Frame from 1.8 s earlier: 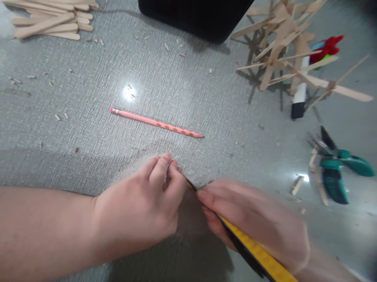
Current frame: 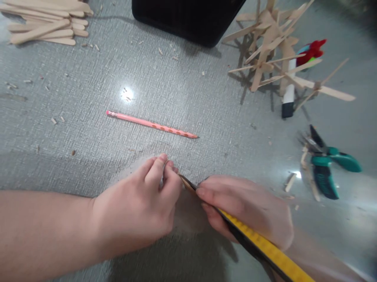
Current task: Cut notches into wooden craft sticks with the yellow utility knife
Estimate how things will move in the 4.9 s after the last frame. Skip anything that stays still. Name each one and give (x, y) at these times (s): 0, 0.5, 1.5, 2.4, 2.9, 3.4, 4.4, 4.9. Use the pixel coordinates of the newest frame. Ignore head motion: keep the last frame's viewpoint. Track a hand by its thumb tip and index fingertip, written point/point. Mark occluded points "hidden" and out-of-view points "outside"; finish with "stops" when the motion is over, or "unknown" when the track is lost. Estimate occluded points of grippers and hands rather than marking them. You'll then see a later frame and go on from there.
yellow and black utility knife: (250, 239) (248, 251) (247, 244) (273, 234) (291, 227) (308, 221) (251, 240) (248, 238)
wooden craft stick: (181, 179) (183, 182) (181, 180) (181, 179) (182, 185) (183, 187) (181, 183) (182, 183)
left hand: (170, 192)/(174, 177) (171, 191)/(176, 175) (171, 192)/(175, 178) (169, 190)/(172, 178) (182, 220)/(183, 212) (181, 177)/(179, 174) (178, 177)/(171, 184) (179, 179)/(171, 184)
right hand: (207, 203)/(189, 198) (211, 206)/(211, 236) (206, 208)/(192, 214) (232, 203)/(224, 195) unknown

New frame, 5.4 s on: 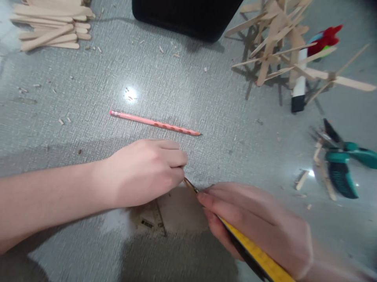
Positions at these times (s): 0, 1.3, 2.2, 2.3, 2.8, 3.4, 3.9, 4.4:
yellow and black utility knife: (249, 251) (248, 247) (250, 245) (250, 245) (247, 246) (249, 248) (256, 241) (250, 258)
left hand: (182, 176)/(174, 182) (180, 176)/(164, 184) (179, 175)/(164, 183) (180, 175)/(164, 183) (181, 175)/(163, 184) (180, 174)/(163, 184) (181, 169)/(176, 177) (174, 164)/(174, 178)
right hand: (212, 205)/(212, 230) (212, 205)/(197, 219) (213, 204)/(202, 215) (213, 204)/(201, 212) (203, 189)/(220, 230) (216, 207)/(209, 230) (221, 205)/(205, 205) (209, 208)/(199, 204)

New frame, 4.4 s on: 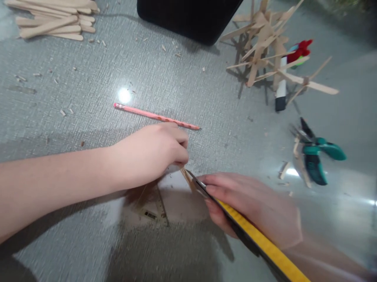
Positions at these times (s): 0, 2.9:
right hand: (210, 196)/(202, 192) (219, 199)/(209, 196)

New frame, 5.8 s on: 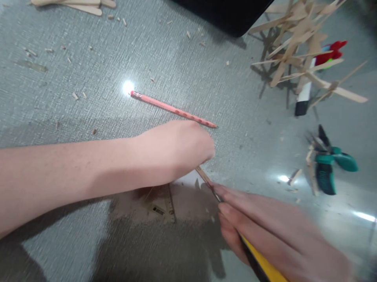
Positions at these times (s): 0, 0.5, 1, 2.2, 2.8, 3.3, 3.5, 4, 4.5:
yellow and black utility knife: hidden (266, 241) (253, 243) (247, 247) (253, 246) (258, 246) (259, 241) (254, 243) (246, 245)

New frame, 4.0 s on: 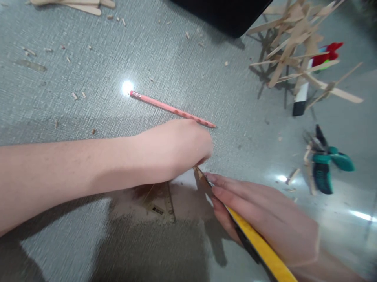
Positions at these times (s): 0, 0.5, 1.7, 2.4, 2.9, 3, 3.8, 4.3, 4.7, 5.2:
yellow and black utility knife: (252, 241) (245, 243) (282, 235) (307, 219) (308, 220) (309, 220) (317, 217) (313, 233) (297, 228) (281, 216)
wooden craft stick: (198, 172) (199, 172) (199, 173) (198, 175) (197, 175) (197, 175) (185, 183) (188, 175) stops
left hand: (175, 157)/(180, 169) (178, 156)/(182, 168) (182, 156)/(183, 167) (192, 159)/(190, 172) (193, 159)/(190, 168) (193, 159)/(190, 168) (199, 165)/(194, 178) (185, 185)/(208, 160) (183, 185)/(214, 160) (181, 186)/(214, 160)
right hand: (218, 196)/(207, 194) (212, 202)/(202, 194) (239, 205)/(234, 199) (239, 188)/(237, 184) (236, 191)/(235, 185) (238, 191)/(238, 184) (251, 189)/(255, 186) (243, 202)/(244, 194) (239, 199)/(227, 186) (224, 184)/(218, 179)

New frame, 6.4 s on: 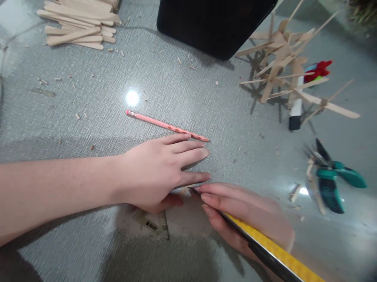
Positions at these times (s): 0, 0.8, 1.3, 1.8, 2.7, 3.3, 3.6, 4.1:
yellow and black utility knife: (258, 241) (244, 249) (246, 246) (247, 245) (243, 249) (241, 251) (244, 245) (249, 244)
right hand: (212, 202)/(198, 202) (197, 195)/(217, 233) (199, 200)/(202, 220) (196, 198)/(211, 224) unknown

